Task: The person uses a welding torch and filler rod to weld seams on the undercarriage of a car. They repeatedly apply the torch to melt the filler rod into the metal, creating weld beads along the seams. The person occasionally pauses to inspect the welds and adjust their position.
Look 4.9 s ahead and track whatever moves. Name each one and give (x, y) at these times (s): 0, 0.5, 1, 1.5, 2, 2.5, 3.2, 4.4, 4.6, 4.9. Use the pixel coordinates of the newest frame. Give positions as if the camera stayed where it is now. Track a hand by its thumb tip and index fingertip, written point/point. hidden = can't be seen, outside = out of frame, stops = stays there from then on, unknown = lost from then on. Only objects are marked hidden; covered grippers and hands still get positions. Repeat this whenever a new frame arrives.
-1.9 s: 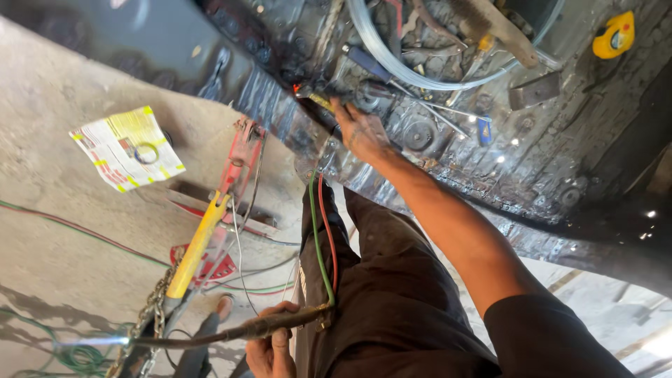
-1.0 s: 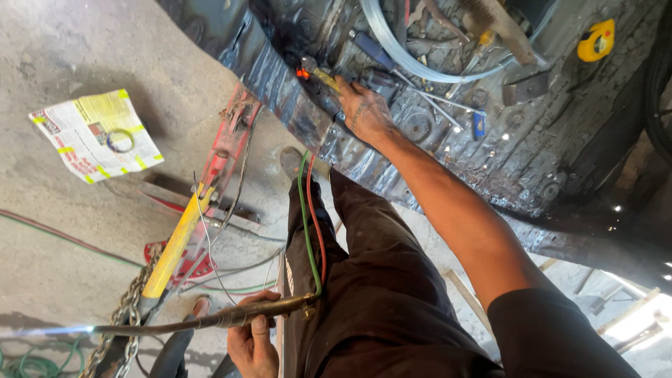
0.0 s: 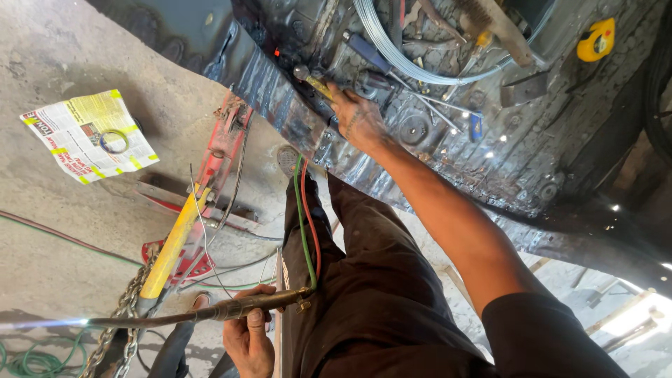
brass gas welding torch: (223, 311) (226, 312) (227, 310) (228, 306) (240, 279) (281, 258) (434, 231) (366, 189) (372, 170) (353, 175)
yellow-handled hammer: (327, 92) (326, 95) (326, 98) (331, 100) (421, 140) stops
thin wire filler rod: (206, 239) (210, 243) (212, 241) (211, 237) (200, 208) (256, 213) (274, 206) (259, 132) (269, 130) (266, 125)
left hand: (256, 303)/(263, 289) (259, 307)/(266, 294) (258, 304)/(266, 291) (263, 301)/(267, 288) (266, 279)/(271, 266) (269, 268)/(280, 255) (267, 228)/(268, 229) (243, 157)/(240, 160) (251, 163)/(253, 166) (250, 156)/(254, 160)
right hand: (330, 103)/(323, 76) (331, 111)/(326, 82) (332, 109)/(325, 82) (341, 113)/(330, 85) (372, 206)/(365, 183) (331, 331)/(322, 266) (427, 326)/(433, 276) (368, 262)/(382, 218) (383, 243)/(390, 201) (361, 237)/(367, 199)

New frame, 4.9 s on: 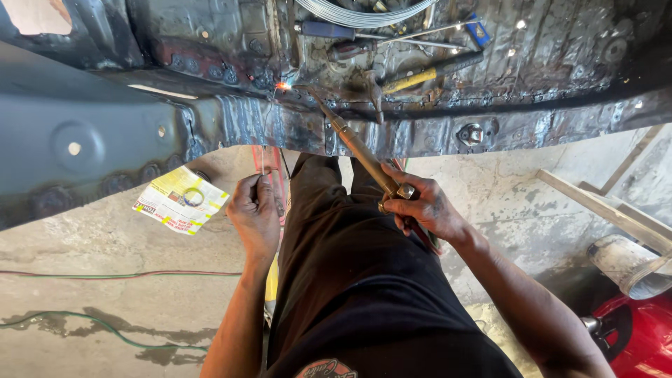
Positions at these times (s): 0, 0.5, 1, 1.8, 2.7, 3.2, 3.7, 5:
brass gas welding torch: (360, 150) (357, 150) (356, 149) (354, 150) (358, 143) (372, 128) (373, 115) (373, 106)
right hand: (388, 205)/(383, 165) (384, 202)/(380, 165) (383, 203)/(380, 166) (380, 203)/(376, 166) (389, 195)/(383, 157) (412, 172)/(399, 135) (416, 154)/(399, 115) (417, 132)/(401, 108)

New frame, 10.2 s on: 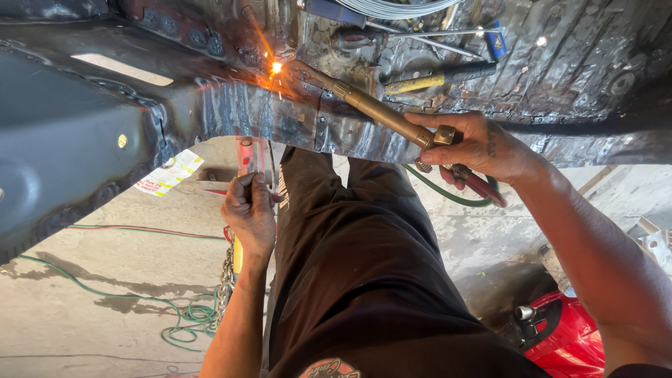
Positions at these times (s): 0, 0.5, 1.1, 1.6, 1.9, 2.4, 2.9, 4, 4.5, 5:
brass gas welding torch: (382, 112) (382, 113) (381, 115) (377, 127) (368, 135) (357, 150) stops
thin wire filler rod: (260, 133) (261, 133) (261, 132) (259, 130) (256, 126) (248, 122) stops
left hand: (257, 177)/(264, 180) (258, 177)/(263, 177) (258, 175)/(264, 176) (255, 173)/(258, 173) (251, 170)/(255, 172) (240, 163)/(243, 166) stops
right hand: (428, 157)/(410, 117) (427, 157)/(411, 118) (426, 160)/(410, 119) (414, 176)/(404, 134) (404, 191)/(395, 152) (384, 204)/(376, 170) (378, 207)/(372, 171) stops

